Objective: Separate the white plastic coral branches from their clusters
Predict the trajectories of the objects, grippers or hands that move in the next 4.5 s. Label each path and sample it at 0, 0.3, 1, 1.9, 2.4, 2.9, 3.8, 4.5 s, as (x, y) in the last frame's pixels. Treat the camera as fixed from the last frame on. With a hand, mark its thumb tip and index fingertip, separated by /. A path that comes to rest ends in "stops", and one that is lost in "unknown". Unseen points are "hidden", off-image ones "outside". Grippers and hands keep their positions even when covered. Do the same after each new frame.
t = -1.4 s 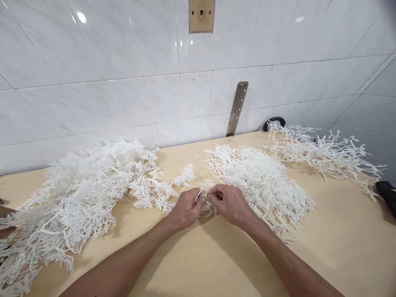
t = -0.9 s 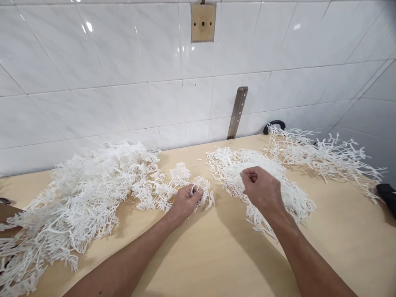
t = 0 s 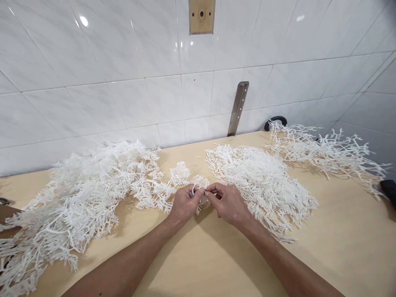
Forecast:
right hand: (207, 192)/(205, 195) (209, 193)/(206, 197) (211, 186)/(212, 185) (215, 189)/(214, 193) (214, 190)/(212, 194) (216, 186)/(214, 188) (212, 191)/(211, 196) (212, 191)/(211, 196)

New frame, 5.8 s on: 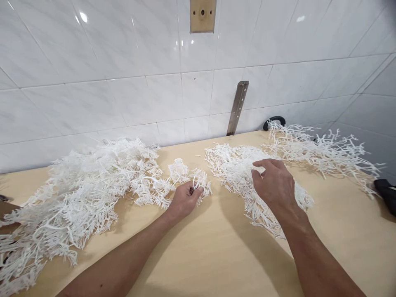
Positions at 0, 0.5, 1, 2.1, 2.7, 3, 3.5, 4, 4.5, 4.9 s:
left hand: (203, 188)/(194, 197) (204, 189)/(201, 197) (206, 194)/(202, 201) (205, 186)/(199, 195) (207, 187)/(200, 196) (208, 189)/(202, 197) (203, 188)/(199, 195) stops
right hand: (255, 170)/(251, 167) (208, 190)/(206, 193) (212, 191)/(209, 194) (209, 192)/(206, 196) (208, 193)/(209, 200) (208, 196)/(211, 203) (209, 195)/(210, 201) (211, 183)/(209, 185) (204, 193)/(203, 197) (204, 191)/(205, 196)

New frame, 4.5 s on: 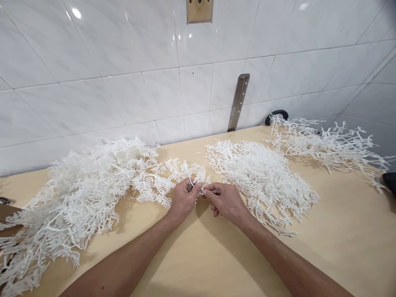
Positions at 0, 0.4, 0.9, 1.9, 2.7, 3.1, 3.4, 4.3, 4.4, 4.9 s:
left hand: (201, 182)/(198, 191) (202, 183)/(198, 191) (202, 186)/(198, 192) (200, 177)/(201, 181) (206, 182)/(204, 181) (209, 190)/(208, 189) (207, 193)/(207, 190) (213, 194)/(205, 191) (212, 194)/(204, 191) (208, 195)/(201, 192)
right hand: (204, 192)/(204, 195) (204, 189)/(206, 195) (206, 189)/(208, 196) (260, 159)/(257, 163) (209, 182)/(211, 188) (210, 180)/(211, 185) (211, 180)/(210, 184) (207, 184)/(208, 185) (207, 186)/(207, 189) (207, 190)/(210, 196)

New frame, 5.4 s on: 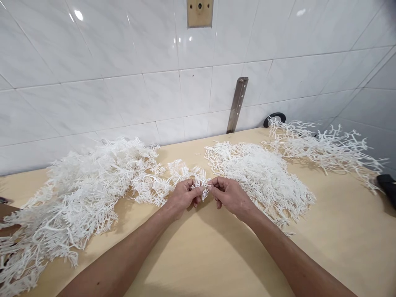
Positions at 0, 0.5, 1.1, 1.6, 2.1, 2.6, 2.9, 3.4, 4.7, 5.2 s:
right hand: (209, 187)/(208, 190) (207, 188)/(208, 195) (209, 186)/(207, 190) (215, 183)/(213, 188) (228, 174)/(225, 175) (208, 187)/(205, 191) (209, 188)/(207, 191) (213, 187)/(211, 191) (203, 190)/(208, 195) (207, 193)/(207, 196)

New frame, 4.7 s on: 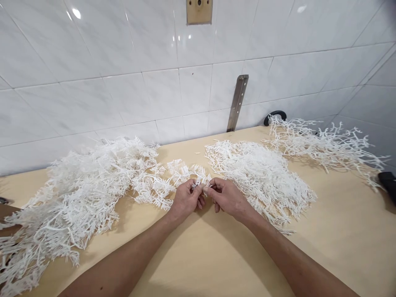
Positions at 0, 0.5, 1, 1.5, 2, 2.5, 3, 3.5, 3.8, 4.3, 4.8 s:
left hand: (206, 183)/(201, 192) (203, 180)/(198, 190) (196, 174)/(192, 184) (197, 178)/(195, 186) (202, 182)/(196, 191) (202, 180)/(197, 190) (203, 179)/(198, 190) (205, 183)/(200, 193) (204, 183)/(199, 192) (203, 180)/(198, 190) (202, 181)/(196, 190)
right hand: (203, 188)/(208, 194) (208, 192)/(208, 195) (206, 190)/(208, 195) (245, 164)/(243, 163) (202, 189)/(201, 193) (202, 189)/(204, 198) (201, 189)/(206, 195) (202, 191)/(207, 195) stops

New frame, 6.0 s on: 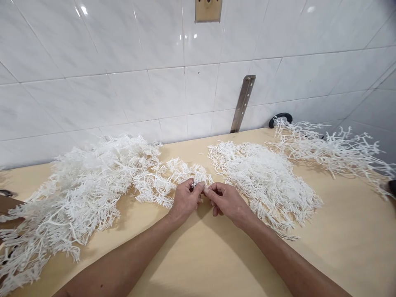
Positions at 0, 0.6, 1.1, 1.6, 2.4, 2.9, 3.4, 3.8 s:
white plastic coral branch: hidden hidden (209, 190) (209, 189) (209, 192) (217, 181) hidden hidden
right hand: (205, 190)/(209, 197) (206, 190)/(208, 194) (208, 193)/(210, 196) (207, 191)/(206, 191) (208, 192)/(209, 196) (216, 183)/(218, 186) (237, 170)/(238, 175) (207, 190)/(207, 194)

